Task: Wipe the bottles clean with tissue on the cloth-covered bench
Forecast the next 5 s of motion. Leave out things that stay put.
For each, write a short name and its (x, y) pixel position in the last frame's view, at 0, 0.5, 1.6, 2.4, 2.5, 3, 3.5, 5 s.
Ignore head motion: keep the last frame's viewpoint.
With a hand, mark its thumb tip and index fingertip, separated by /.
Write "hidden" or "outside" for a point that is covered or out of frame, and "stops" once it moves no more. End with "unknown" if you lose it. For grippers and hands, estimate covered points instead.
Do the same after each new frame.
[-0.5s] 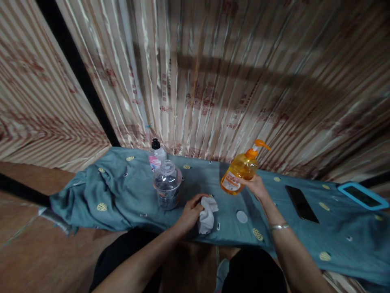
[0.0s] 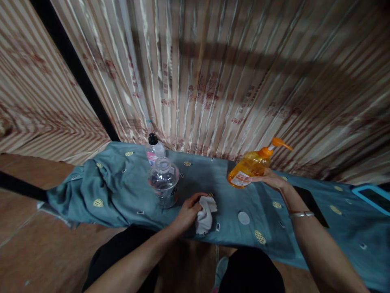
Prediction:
white tissue: (206, 214) (208, 214) (205, 214) (214, 216) (215, 217) (213, 222) stops
small clear bottle with pink label: (155, 153) (155, 153) (155, 153) (155, 153) (155, 153) (155, 153) (156, 158) (211, 194)
black bottle cap: (153, 138) (153, 138) (153, 138) (153, 138) (153, 138) (153, 138) (155, 141) (219, 185)
left hand: (202, 209)/(209, 197) (203, 210)/(211, 197) (210, 207)/(208, 202) (211, 227)/(216, 206) (211, 229)/(218, 208) (167, 195)/(133, 175) (177, 197)/(147, 176) (217, 208)/(207, 187)
right hand: (246, 175)/(243, 167) (244, 178)/(243, 174) (214, 205)/(216, 208) (236, 204)/(240, 195) (237, 209)/(242, 199) (230, 202)/(235, 189) (158, 145)/(161, 136) (208, 186)/(213, 180)

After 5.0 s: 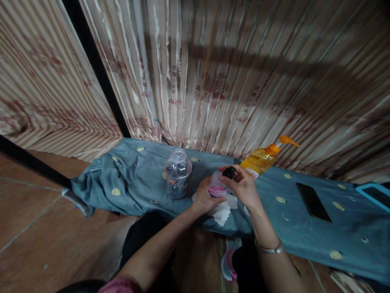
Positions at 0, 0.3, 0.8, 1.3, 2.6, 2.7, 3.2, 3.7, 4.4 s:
black bottle cap: (229, 173) (227, 169) (229, 170) (229, 171) (229, 172) (228, 172) (229, 174) (229, 174) (242, 168)
right hand: (217, 176)/(221, 171) (216, 174)/(218, 169) (222, 177)/(229, 170) (222, 177)/(226, 171) (225, 177)/(227, 171) (225, 179)/(225, 168) (224, 181)/(224, 169) (224, 181)/(225, 167) (238, 175)/(237, 166)

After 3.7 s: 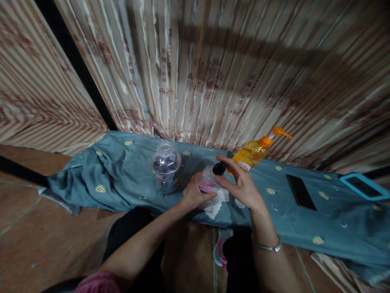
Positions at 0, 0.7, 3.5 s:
black bottle cap: (219, 168) (231, 163) hidden
large clear plastic bottle with orange strap: (166, 168) (166, 168) (230, 247)
left hand: (215, 194)/(206, 174) (215, 194)/(206, 175) (207, 195)/(196, 170)
right hand: (214, 176)/(216, 161) (228, 170)/(227, 160) (208, 270)/(215, 245)

